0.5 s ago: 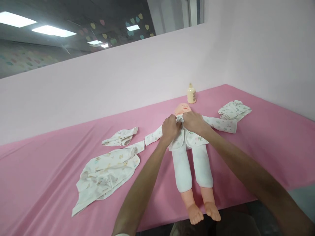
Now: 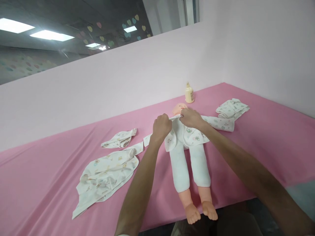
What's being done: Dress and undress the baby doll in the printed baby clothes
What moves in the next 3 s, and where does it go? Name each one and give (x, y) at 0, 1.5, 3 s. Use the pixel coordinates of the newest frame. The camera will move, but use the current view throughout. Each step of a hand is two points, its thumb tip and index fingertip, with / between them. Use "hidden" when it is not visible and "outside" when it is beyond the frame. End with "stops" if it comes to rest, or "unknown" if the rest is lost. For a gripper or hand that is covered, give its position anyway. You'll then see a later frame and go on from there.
left hand: (166, 123)/(169, 124) (175, 118)/(176, 121) (177, 120)/(178, 124)

